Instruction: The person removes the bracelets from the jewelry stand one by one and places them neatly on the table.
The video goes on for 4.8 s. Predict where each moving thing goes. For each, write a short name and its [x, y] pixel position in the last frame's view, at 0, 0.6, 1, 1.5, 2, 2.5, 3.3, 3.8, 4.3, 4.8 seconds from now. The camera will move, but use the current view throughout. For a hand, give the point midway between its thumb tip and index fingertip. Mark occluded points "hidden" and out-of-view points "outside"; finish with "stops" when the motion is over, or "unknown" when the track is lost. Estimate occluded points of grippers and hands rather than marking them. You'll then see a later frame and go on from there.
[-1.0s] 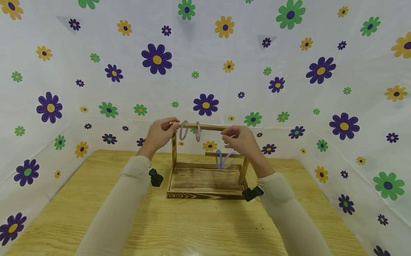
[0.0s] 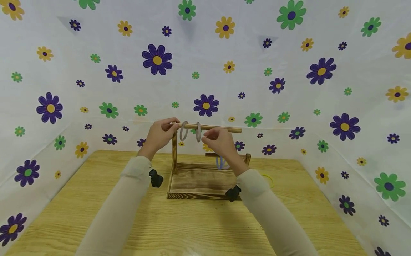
mauve-brown bangle bracelet: [198, 132] [199, 132] [200, 132] [202, 133] [203, 133] [205, 133] [210, 133] [213, 134] [216, 134] [218, 134]
right hand: [204, 138] [200, 136] [202, 136] [204, 136] [207, 135] [210, 134] [215, 134] [218, 134] [222, 134] [224, 134]

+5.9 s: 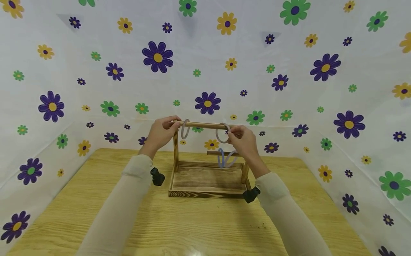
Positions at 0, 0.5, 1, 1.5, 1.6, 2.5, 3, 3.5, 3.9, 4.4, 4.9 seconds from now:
mauve-brown bangle bracelet: [223, 133] [225, 133] [229, 133] [233, 134] [234, 134] [249, 135] [257, 144] [264, 150] [270, 160] [278, 166] [283, 168]
right hand: [229, 132] [232, 132] [236, 132] [240, 133] [241, 133] [256, 136] [264, 145] [270, 152] [277, 159] [285, 165] [290, 166]

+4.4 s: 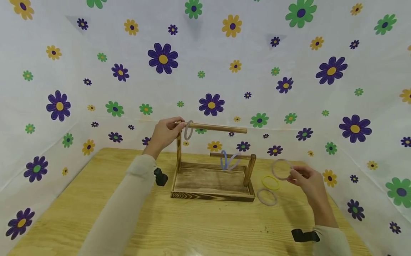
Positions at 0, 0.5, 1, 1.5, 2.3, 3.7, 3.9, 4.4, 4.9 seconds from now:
mauve-brown bangle bracelet: [282, 169] [287, 171] [290, 176] [294, 182] [293, 185] hidden [290, 186] stops
right hand: [289, 168] [294, 170] [297, 174] [301, 179] [301, 182] unknown

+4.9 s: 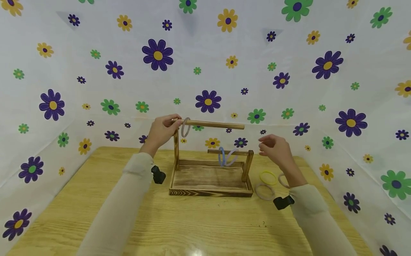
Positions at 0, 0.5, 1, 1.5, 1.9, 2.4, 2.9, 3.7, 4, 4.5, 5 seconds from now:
mauve-brown bangle bracelet: [186, 127] [186, 127] [186, 127] [186, 127] [186, 127] [186, 127] [184, 127] [183, 127] [188, 128] [199, 129] [208, 130]
right hand: [259, 143] [238, 136] [224, 133] [207, 132] [194, 134] [187, 132] [183, 132] [182, 132] [189, 132] [201, 131] [213, 130]

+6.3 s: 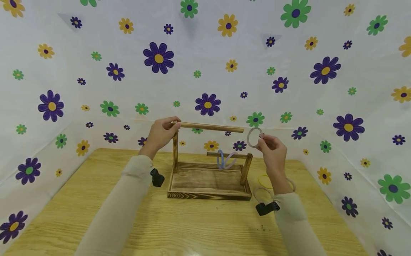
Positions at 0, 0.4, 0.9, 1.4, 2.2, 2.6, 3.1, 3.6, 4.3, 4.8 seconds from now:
mauve-brown bangle bracelet: [255, 137] [269, 150] [284, 165] [285, 176] [285, 187] [284, 191] [286, 197] [286, 200] stops
right hand: [259, 138] [273, 149] [289, 162] [290, 171] [291, 181] [290, 184] [291, 189] [292, 193] [290, 196] [291, 198]

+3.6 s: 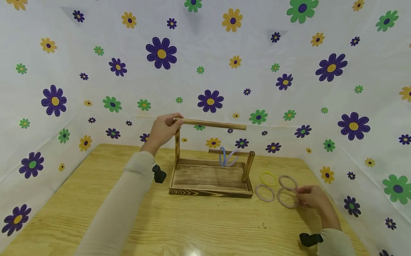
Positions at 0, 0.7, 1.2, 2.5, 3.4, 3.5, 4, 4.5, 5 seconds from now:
right hand: [294, 192] [292, 195] [292, 196] [292, 188] [243, 160] [239, 160] [227, 159] stops

